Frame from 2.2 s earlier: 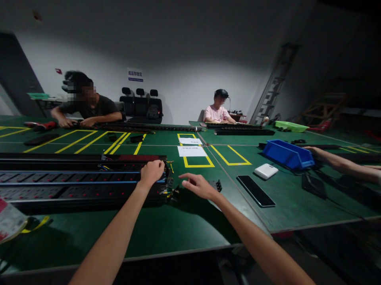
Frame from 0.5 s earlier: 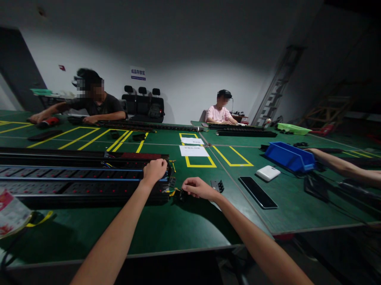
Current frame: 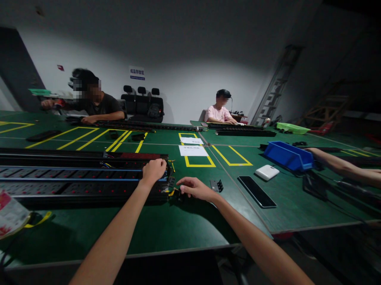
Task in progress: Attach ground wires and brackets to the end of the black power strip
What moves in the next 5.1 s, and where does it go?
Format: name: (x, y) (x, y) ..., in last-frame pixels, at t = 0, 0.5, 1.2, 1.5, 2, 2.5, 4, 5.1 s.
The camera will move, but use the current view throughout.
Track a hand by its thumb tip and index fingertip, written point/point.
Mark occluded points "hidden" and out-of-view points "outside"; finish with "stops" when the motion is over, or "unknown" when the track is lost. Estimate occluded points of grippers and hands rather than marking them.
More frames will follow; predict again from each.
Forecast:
small black end bracket: (217, 186) (217, 186) (217, 184) (217, 183) (207, 182) (203, 182) (210, 178) (206, 177)
right hand: (180, 188)/(177, 187) (181, 187)/(178, 185) (196, 173)/(196, 174) (215, 173)/(217, 175) (207, 178)/(207, 177) (205, 177)/(203, 176) (211, 180)/(208, 179) (206, 173)/(203, 171)

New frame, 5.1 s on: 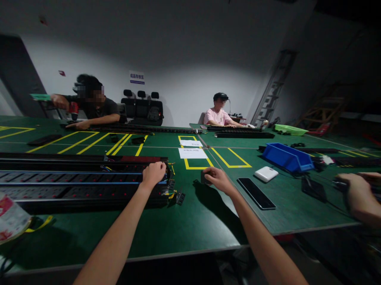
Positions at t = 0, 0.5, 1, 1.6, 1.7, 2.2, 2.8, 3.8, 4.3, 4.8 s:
small black end bracket: (206, 179) (205, 178) (200, 180) (196, 177) (193, 174) (180, 164) (178, 165) (174, 168) stops
left hand: (163, 164)/(163, 170) (163, 164)/(163, 170) (163, 164)/(163, 170) (164, 164)/(163, 169) (165, 164)/(163, 167) (168, 165)/(165, 163) (166, 164)/(165, 163) stops
right hand: (206, 175)/(202, 173) (204, 174)/(202, 173) (200, 179)/(199, 179) (196, 180)/(192, 177) (194, 178)/(189, 174) (181, 165)/(179, 160) (180, 170)/(177, 158) (173, 166)/(171, 165) stops

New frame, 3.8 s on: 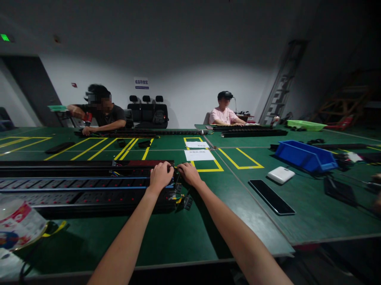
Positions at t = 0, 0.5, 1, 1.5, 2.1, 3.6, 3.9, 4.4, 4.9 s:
right hand: (179, 169)/(178, 167) (178, 166)/(180, 167) (178, 167)/(179, 168) (180, 166)/(178, 167) (177, 167)/(178, 168) (185, 169)/(182, 163) (184, 170)/(183, 162) (187, 169)/(186, 160) (185, 169)/(183, 161)

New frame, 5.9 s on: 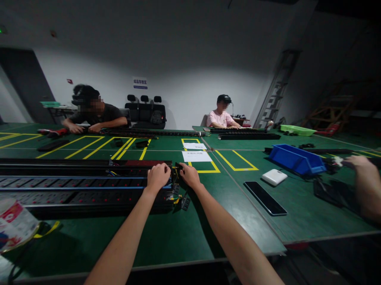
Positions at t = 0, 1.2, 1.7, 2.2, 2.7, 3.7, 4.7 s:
right hand: (182, 170)/(180, 163) (175, 169)/(178, 169) (176, 170)/(177, 171) (175, 168)/(178, 166) (188, 186)/(185, 184) (187, 199)/(177, 194) (185, 193)/(178, 191)

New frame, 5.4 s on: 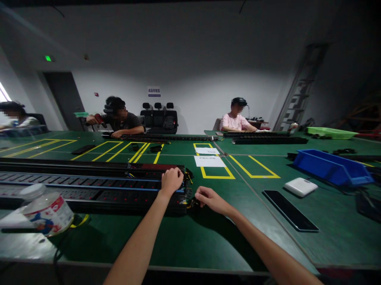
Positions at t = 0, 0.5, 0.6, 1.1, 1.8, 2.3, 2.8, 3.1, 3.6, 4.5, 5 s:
small black end bracket: (196, 205) (196, 207) (197, 207) (207, 202) hidden hidden hidden hidden hidden (224, 200) (224, 200)
right hand: (195, 195)/(198, 199) (194, 196)/(199, 200) (194, 196)/(199, 201) (202, 187)/(208, 198) (212, 190)/(212, 192) (212, 190)/(209, 187) (211, 190)/(209, 188) (212, 190)/(209, 188) (211, 190)/(210, 189) (197, 204)/(192, 200) (194, 200)/(191, 199)

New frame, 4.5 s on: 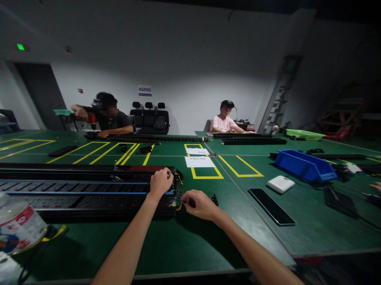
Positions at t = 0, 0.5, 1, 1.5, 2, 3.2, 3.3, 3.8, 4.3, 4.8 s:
small black end bracket: (214, 200) (214, 200) (214, 200) (214, 200) (202, 194) hidden hidden hidden hidden hidden
left hand: (170, 175)/(170, 176) (170, 175)/(170, 175) (171, 174)/(170, 175) (170, 174)/(170, 174) (171, 174)/(170, 174) (171, 174)/(170, 175) (171, 174)/(170, 175) (179, 179)/(174, 186) (182, 184)/(178, 190) (182, 184)/(181, 188)
right hand: (187, 206)/(182, 203) (184, 203)/(181, 202) (178, 200)/(181, 204) (185, 192)/(186, 195) (200, 196)/(199, 196) (203, 191)/(207, 196) stops

